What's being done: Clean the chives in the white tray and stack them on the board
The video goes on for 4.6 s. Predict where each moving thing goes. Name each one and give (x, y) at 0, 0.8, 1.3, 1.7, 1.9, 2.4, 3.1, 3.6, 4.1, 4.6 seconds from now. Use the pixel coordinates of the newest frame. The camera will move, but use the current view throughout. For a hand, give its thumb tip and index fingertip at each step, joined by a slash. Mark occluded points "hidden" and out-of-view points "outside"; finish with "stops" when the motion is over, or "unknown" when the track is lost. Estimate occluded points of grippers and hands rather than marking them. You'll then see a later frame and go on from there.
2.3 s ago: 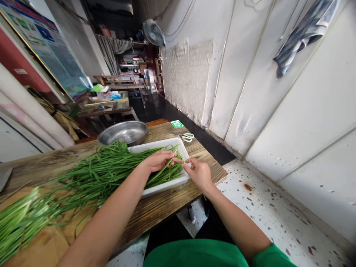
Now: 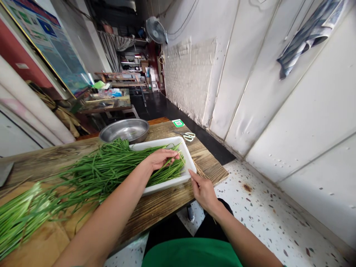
thin bamboo skewer: (202, 196) (202, 196) (202, 196) (198, 192) (196, 189) (204, 199) (204, 191) (203, 188) stops
small bunch of green chive stalks: (166, 162) (165, 163) (166, 163) (166, 168) (166, 168) (168, 166) (166, 153) (169, 150) stops
left hand: (178, 154)/(179, 156) (177, 154)/(178, 155) (178, 156)/(178, 156) (181, 161)/(180, 164) (183, 161)/(183, 165) (182, 167)/(180, 164) (181, 150)/(182, 147) (185, 149)/(184, 145) (187, 148)/(186, 148) (186, 146)/(186, 145)
right hand: (194, 181)/(187, 170) (194, 182)/(187, 170) (194, 182)/(187, 170) (190, 177)/(185, 167) (190, 172)/(184, 163) (194, 179)/(191, 169) (197, 172)/(192, 164) stops

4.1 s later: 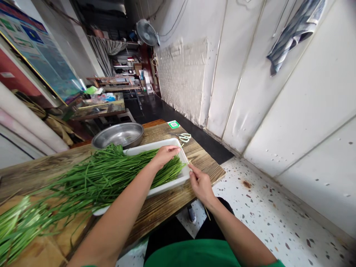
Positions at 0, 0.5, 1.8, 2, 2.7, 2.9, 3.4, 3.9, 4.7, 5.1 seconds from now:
left hand: (181, 150)/(181, 150) (180, 148)/(181, 147) (179, 150)/(178, 152) (180, 151)/(178, 152) (179, 151)/(178, 153) (179, 151)/(178, 153) (179, 153)/(177, 155) (179, 155)/(180, 156) (171, 155)/(170, 158) (178, 153)/(179, 154)

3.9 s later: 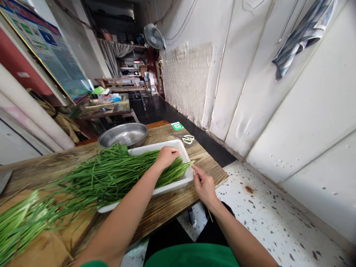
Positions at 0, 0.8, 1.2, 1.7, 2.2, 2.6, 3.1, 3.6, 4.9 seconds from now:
left hand: (183, 156)/(183, 157) (175, 155)/(173, 159) (181, 154)/(183, 155) (182, 159)/(181, 156) (182, 157)/(182, 153) (183, 156)/(182, 153) stops

